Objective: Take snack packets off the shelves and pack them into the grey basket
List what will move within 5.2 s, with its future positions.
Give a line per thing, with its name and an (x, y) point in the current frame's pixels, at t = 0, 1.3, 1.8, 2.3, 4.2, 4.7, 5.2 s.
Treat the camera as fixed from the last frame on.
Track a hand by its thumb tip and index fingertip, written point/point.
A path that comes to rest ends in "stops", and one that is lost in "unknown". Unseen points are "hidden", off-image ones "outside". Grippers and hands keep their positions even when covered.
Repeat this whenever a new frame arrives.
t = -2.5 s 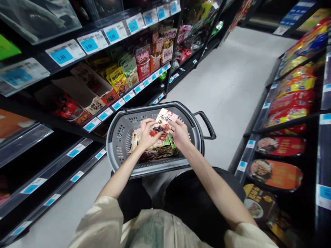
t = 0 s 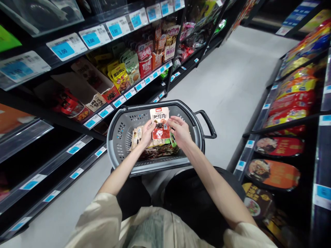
white and red snack packet: (160, 123) (144, 122) (158, 127) (159, 128) hidden hidden hidden
left hand: (157, 122)/(158, 119) (150, 120)/(154, 119) (156, 123)/(159, 125) (158, 124)/(156, 121) (95, 76)/(93, 73) (102, 81)/(100, 78) (103, 81)/(100, 77)
right hand: (167, 121)/(171, 118) (158, 124)/(160, 121) (162, 120)/(163, 120) (165, 122)/(163, 122) (159, 135)/(155, 136) stops

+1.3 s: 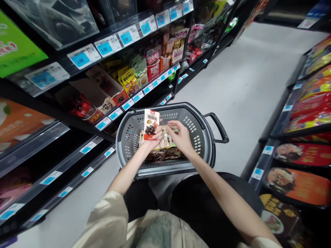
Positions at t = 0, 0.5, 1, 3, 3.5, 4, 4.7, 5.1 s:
white and red snack packet: (152, 125) (165, 129) (167, 131) hidden hidden hidden hidden hidden
left hand: (158, 123)/(162, 122) (164, 126)/(166, 128) (166, 127)/(164, 123) (107, 81)/(104, 79) (113, 85)/(111, 83) (113, 85)/(111, 82) (154, 146)/(155, 146) (155, 161)/(157, 158)
right hand: (166, 127)/(168, 124) (170, 123)/(171, 123) (173, 125)/(171, 125) (167, 138)/(163, 139) (169, 139)/(164, 139) (168, 140)/(164, 138) (165, 162)/(164, 158) (170, 162)/(171, 160)

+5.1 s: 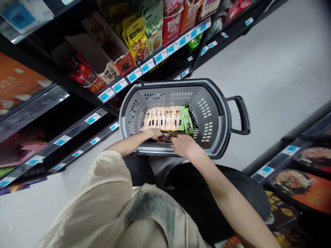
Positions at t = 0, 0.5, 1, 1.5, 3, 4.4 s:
white and red snack packet: hidden (167, 132) (176, 121) (174, 110) (173, 106) (173, 105)
left hand: (157, 141)/(159, 139) (164, 134)/(166, 135) (172, 115)/(173, 115) (172, 117)/(171, 117) (170, 106)/(171, 98) (168, 105)/(172, 98)
right hand: (172, 144)/(174, 142) (174, 144)/(174, 141) (176, 143)/(179, 140) (174, 125)/(169, 115) (174, 134)/(173, 126) (173, 138)/(173, 130)

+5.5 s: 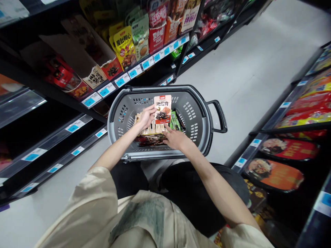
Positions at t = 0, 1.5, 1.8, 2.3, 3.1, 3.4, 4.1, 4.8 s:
white and red snack packet: (162, 110) (141, 110) (140, 109) (141, 109) (141, 110) (141, 110) (144, 108) (158, 113)
left hand: (157, 110)/(160, 102) (145, 102)/(147, 106) (145, 104)/(147, 106) (143, 102)/(148, 105) (143, 102)/(147, 106) (144, 103)/(148, 107) (149, 102)/(151, 106) (155, 110)/(154, 108)

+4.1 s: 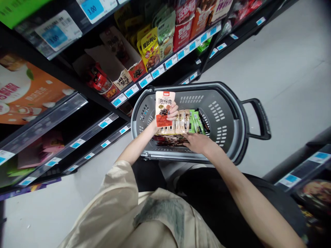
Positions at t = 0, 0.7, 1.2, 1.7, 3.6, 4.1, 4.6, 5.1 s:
white and red snack packet: (165, 108) (180, 113) (178, 124) (164, 105) hidden hidden hidden hidden
left hand: (170, 102)/(172, 106) (176, 110)/(175, 108) (175, 120)/(182, 114) (163, 106)/(164, 95) (116, 45)/(114, 41) (134, 54)/(131, 50) unknown
right hand: (184, 142)/(183, 136) (184, 143)/(184, 136) (186, 142)/(182, 135) (184, 146)/(179, 138) (186, 149)/(183, 140) (187, 149)/(185, 139) (187, 146)/(185, 138) (188, 143)/(187, 136)

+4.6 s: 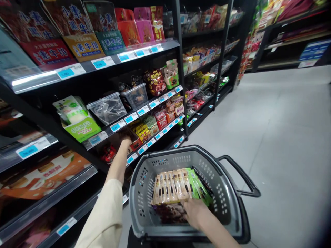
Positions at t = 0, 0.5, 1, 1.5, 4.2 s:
right hand: (185, 216)/(182, 204) (184, 210)/(183, 200) (177, 208)/(178, 204) (166, 224)/(177, 225) (184, 197)/(192, 195)

